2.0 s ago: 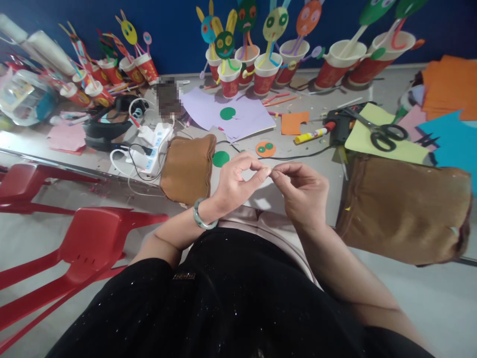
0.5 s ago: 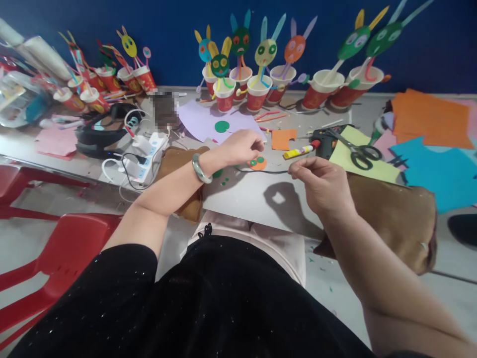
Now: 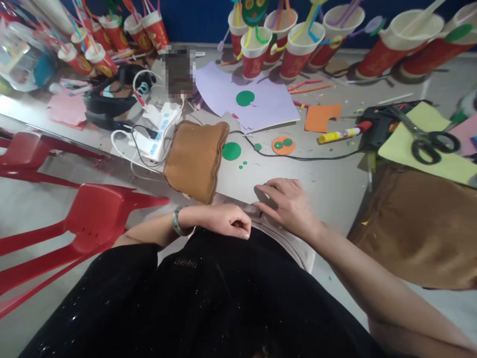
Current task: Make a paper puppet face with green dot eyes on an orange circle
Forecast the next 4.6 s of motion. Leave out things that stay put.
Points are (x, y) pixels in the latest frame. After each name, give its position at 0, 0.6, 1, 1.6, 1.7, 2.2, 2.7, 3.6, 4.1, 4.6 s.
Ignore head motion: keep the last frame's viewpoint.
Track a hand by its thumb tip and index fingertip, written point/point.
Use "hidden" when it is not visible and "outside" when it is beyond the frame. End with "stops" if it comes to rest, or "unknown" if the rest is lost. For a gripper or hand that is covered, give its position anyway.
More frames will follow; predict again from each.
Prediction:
orange paper circle with green eyes: (283, 145) (283, 145) (283, 145) (283, 145) (283, 145) (283, 145) (283, 145) (291, 140) (310, 115) (305, 126)
left hand: (248, 239)/(242, 241) (257, 217)/(258, 215) (260, 220)/(264, 218) (268, 170)/(273, 171) (273, 151)/(275, 153) (283, 151)/(283, 141) (284, 149)/(286, 138) (294, 153)/(298, 123) (321, 121)/(304, 119) (314, 129)/(311, 129)
right hand: (254, 200)/(254, 191) (260, 206)/(253, 203) (260, 210)/(255, 210) (303, 158)/(307, 169) (308, 140)/(313, 153) (309, 114)/(313, 126) (310, 118)/(317, 131) (295, 127)/(301, 142) (317, 109)/(318, 125) (330, 107)/(323, 123)

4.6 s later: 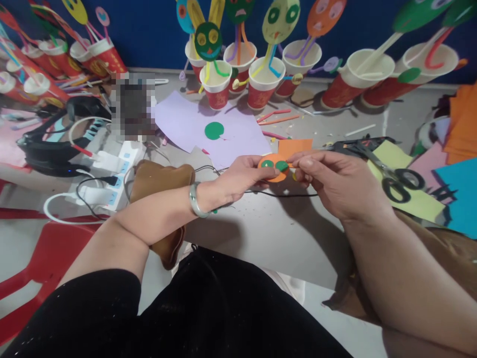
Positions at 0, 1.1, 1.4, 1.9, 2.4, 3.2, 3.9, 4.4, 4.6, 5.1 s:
orange paper circle with green eyes: (274, 168) (277, 173) (277, 172) (278, 175) stops
left hand: (283, 170)/(280, 170) (295, 174)/(283, 177) (288, 174)/(281, 178) (288, 178)/(280, 182) (288, 176)/(280, 181) (284, 180)/(278, 184) stops
right hand: (294, 158)/(291, 165) (285, 168)/(283, 171) (284, 170)/(283, 169) (282, 175)/(290, 164) (287, 175)/(293, 170) (285, 178)/(290, 180) stops

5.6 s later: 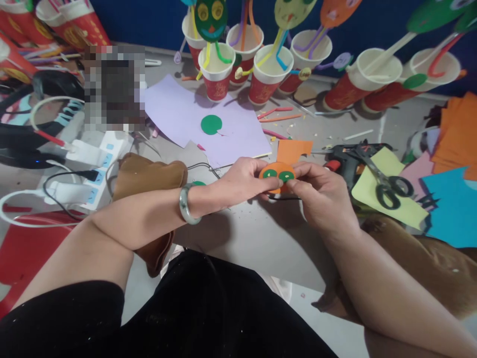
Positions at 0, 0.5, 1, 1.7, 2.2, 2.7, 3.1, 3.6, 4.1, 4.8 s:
orange paper circle with green eyes: (277, 176) (285, 171) stops
tiny pale paper dot: (287, 177) (295, 171) stops
left hand: (285, 181)/(277, 186) (280, 173)/(277, 172) (279, 172)/(273, 175) stops
right hand: (280, 179)/(289, 180) (286, 172)/(295, 174) (285, 172)/(296, 175) (287, 171)/(297, 175) (290, 171)/(299, 174) (289, 170)/(299, 175) (289, 170)/(298, 174) (285, 172)/(296, 175) (285, 168)/(295, 173) (284, 167)/(295, 172)

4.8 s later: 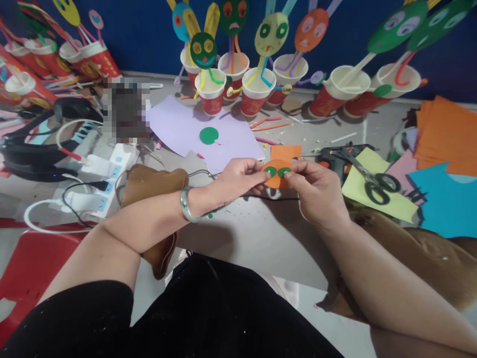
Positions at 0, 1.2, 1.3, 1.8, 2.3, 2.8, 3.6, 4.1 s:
orange paper circle with green eyes: (277, 173) (274, 174) (274, 173) (274, 174) (273, 173) (271, 172) (263, 188) (260, 183)
tiny pale paper dot: (285, 173) hidden hidden hidden hidden hidden hidden (266, 178)
left hand: (271, 174)/(267, 178) (271, 169)/(264, 175) (270, 169)/(264, 174) (270, 169)/(264, 174) (270, 168)/(264, 173) (255, 129)/(257, 145) (252, 141)/(253, 148) (246, 141)/(249, 153)
right hand: (276, 170)/(287, 175) (274, 173)/(284, 175) (274, 172)/(285, 175) (273, 172)/(283, 176) (270, 172)/(281, 176) (270, 170)/(281, 174) (258, 183)/(275, 189) (267, 177)/(273, 174)

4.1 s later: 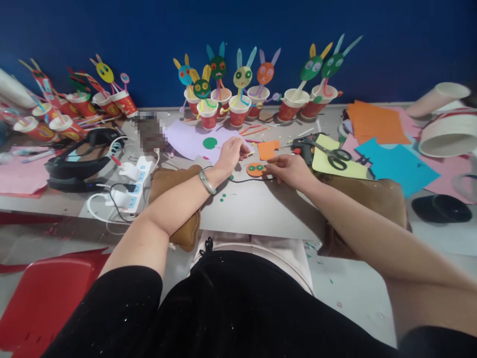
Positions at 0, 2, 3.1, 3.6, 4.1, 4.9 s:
black-handled scissors: (333, 155) (356, 145) hidden hidden hidden hidden
yellow-green paper sheet: (337, 159) (337, 159) (337, 159) (358, 139) (363, 142) (371, 148)
blue paper sheet: (396, 166) (396, 166) (396, 166) (438, 173) (422, 171) (399, 168)
left hand: (241, 141)/(244, 148) (256, 157)/(256, 152) (252, 155)/(252, 150) (250, 152)/(249, 147) (264, 173)/(268, 172) (261, 175)/(262, 175)
right hand: (261, 167)/(265, 165) (338, 148)/(365, 156) (369, 154)/(383, 149) (377, 145)/(370, 154) unknown

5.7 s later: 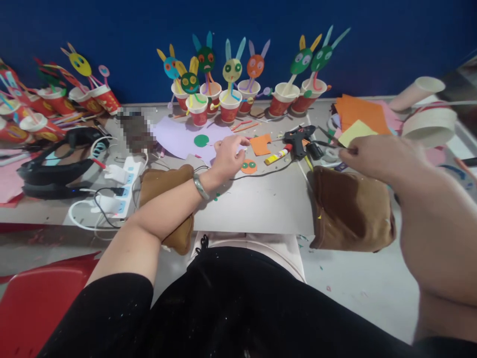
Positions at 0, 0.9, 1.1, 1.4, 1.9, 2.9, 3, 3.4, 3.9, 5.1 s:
clear pen with black grip: (332, 138) (289, 186) (299, 169) (288, 150) (285, 160) (284, 165) (284, 165) (281, 165) stops
left hand: (239, 152)/(248, 146) (280, 164)/(297, 165) (295, 184)/(295, 174) (276, 214)/(267, 186) (265, 209)/(259, 178) (264, 205)/(261, 177) (264, 204)/(260, 177) stops
right hand: (338, 151)/(350, 158) (273, 180)/(276, 175) (288, 159)/(289, 160) (273, 148)/(271, 147) (271, 154)/(268, 156) (262, 164)/(262, 164) (262, 163)/(262, 163) (260, 165)/(259, 163) stops

